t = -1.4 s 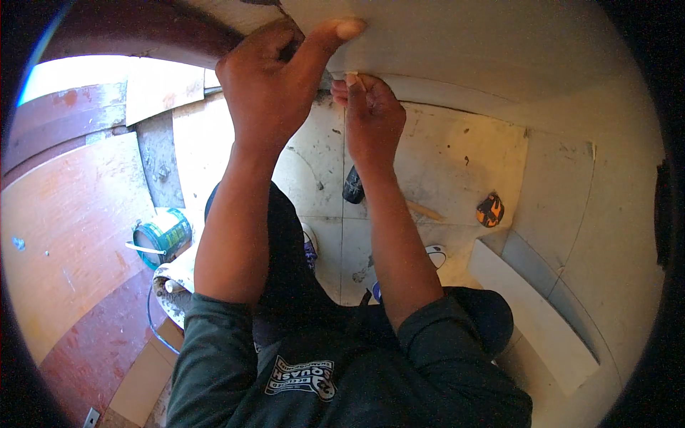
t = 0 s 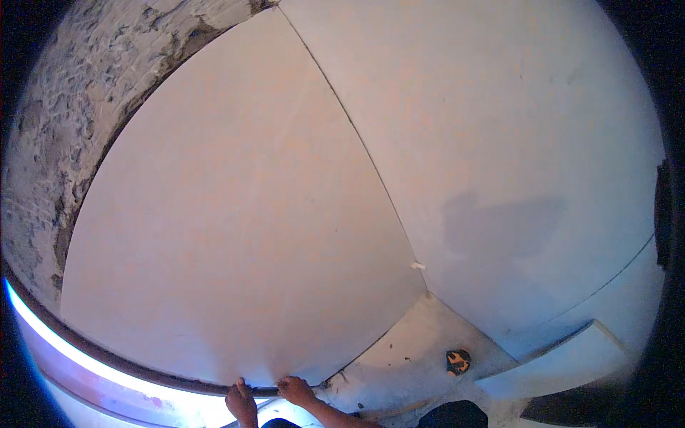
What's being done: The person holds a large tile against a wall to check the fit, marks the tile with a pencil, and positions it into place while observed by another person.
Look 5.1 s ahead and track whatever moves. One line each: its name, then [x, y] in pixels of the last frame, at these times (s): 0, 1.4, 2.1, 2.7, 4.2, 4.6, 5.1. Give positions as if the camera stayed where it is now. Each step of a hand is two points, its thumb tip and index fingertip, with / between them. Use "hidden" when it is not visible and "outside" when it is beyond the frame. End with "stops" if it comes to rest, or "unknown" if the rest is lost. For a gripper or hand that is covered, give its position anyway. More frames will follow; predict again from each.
left hand: [240, 382]/[243, 386] [237, 381]/[240, 389] [205, 373]/[208, 383] [205, 372]/[207, 386] [211, 363]/[215, 382] [213, 364]/[215, 376] [213, 364]/[214, 372]

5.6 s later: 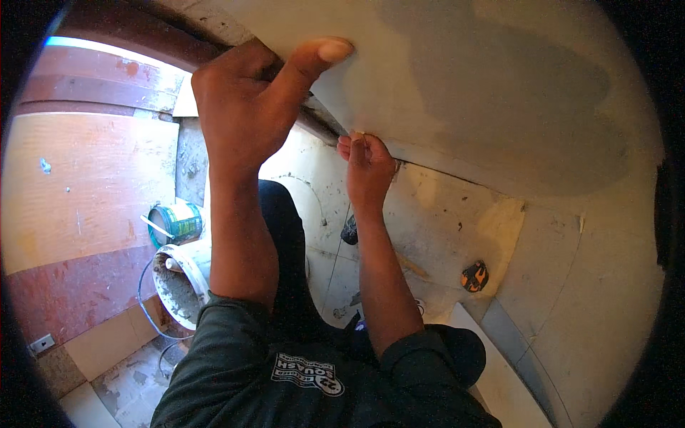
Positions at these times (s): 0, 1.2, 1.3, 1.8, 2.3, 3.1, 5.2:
left hand: [341, 49]/[305, 59] [338, 47]/[296, 85] [340, 48]/[300, 81] [355, 36]/[317, 75] [365, 27]/[326, 59] [344, 49]/[307, 50] [248, 236]/[235, 226]
right hand: [355, 136]/[351, 139] [362, 144]/[359, 137] [363, 144]/[358, 140] [364, 135]/[355, 135] [366, 133]/[355, 138] [369, 132]/[357, 134] [402, 253]/[401, 256]

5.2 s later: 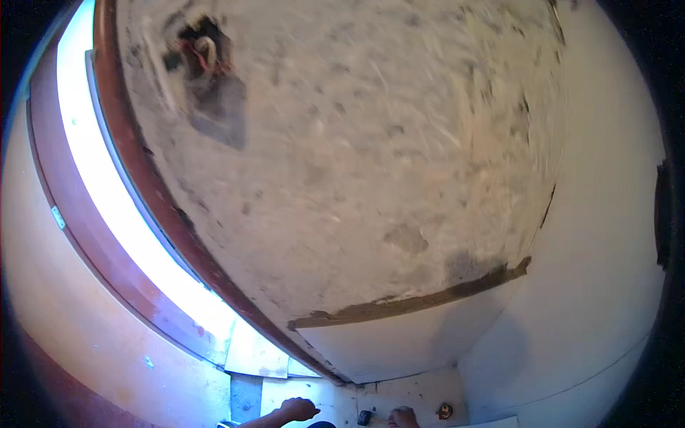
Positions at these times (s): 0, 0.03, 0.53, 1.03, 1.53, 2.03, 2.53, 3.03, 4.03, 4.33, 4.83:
left hand: [317, 409]/[307, 411] [317, 410]/[306, 413] [261, 254]/[296, 260] [248, 239]/[261, 242] [227, 220]/[234, 222] [194, 187]/[165, 150] [246, 183]/[184, 151] [267, 383]/[272, 376] [273, 426]/[277, 426] outside outside
right hand: [390, 414]/[390, 416] [392, 412]/[393, 414] outside outside outside outside outside outside unknown

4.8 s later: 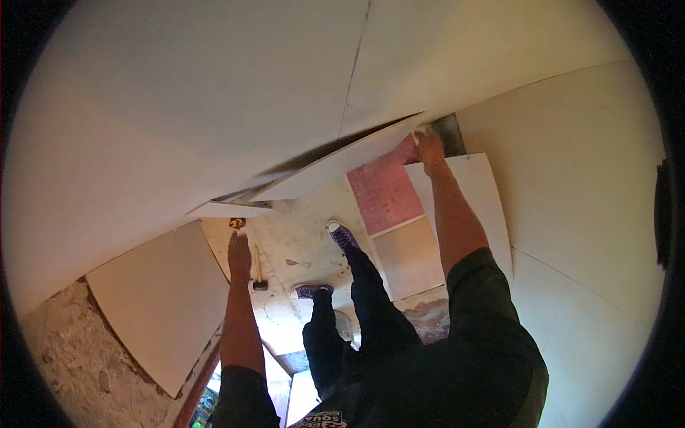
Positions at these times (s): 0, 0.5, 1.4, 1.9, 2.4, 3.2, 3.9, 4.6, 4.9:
large white tile with ribbed back: [340, 162] [337, 168] [353, 191] [360, 206] [358, 243] [327, 285] [318, 288] [307, 290] [310, 287]
left hand: [243, 239]/[238, 231] [252, 196]/[239, 194] [263, 237]/[264, 238] [283, 238]/[283, 245] [278, 290]/[276, 293] [279, 353]/[277, 351] [288, 365]/[284, 361] [311, 346]/[288, 330] [326, 333]/[307, 314]
right hand: [412, 133]/[415, 129] [414, 124]/[416, 123] [393, 178]/[394, 173] [400, 201]/[396, 201] [403, 261]/[399, 255] [393, 293]/[398, 283] [368, 296]/[377, 280] [320, 311]/[327, 300] [328, 317]/[332, 306]

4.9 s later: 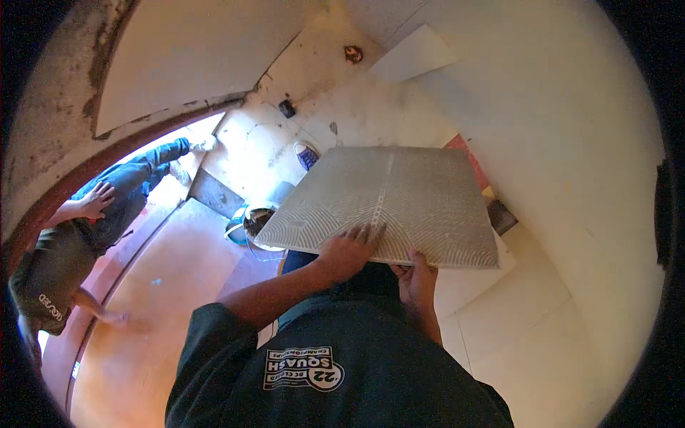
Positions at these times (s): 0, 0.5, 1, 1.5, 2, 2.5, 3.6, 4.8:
large white tile with ribbed back: [385, 198] [435, 196] [278, 248] [216, 230] [240, 178] [272, 196] [249, 211] [330, 322]
left hand: [366, 253]/[379, 224] [356, 255]/[370, 224] [235, 304]/[236, 277] [188, 286]/[187, 262] [220, 253]/[219, 237] [275, 258]/[268, 257] [266, 227]/[272, 233] [375, 319]/[359, 298]
right hand: [408, 254]/[409, 245] [474, 232]/[459, 215] [446, 238]/[444, 237] [423, 208]/[423, 199] [433, 145]/[429, 142] [387, 139]/[377, 126] [310, 234]/[296, 219] [327, 371]/[313, 355]

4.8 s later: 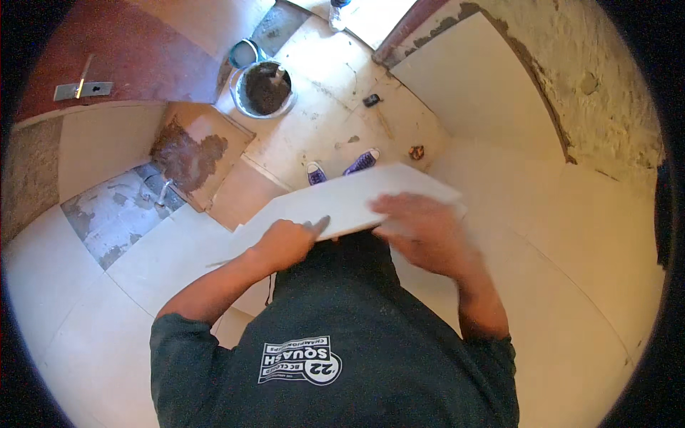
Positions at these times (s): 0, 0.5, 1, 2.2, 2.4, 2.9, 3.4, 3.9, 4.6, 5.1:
large white tile with ribbed back: [342, 205] [287, 202] [284, 204] [429, 150] [488, 118] [562, 76] hidden hidden hidden hidden
yellow pencil: hidden hidden [599, 305] [444, 182] [502, 164] [600, 135] hidden hidden hidden hidden
left hand: [307, 239]/[326, 217] [260, 239]/[261, 217] [251, 245]/[251, 232] [354, 152]/[386, 115] [397, 111]/[414, 58] outside unknown

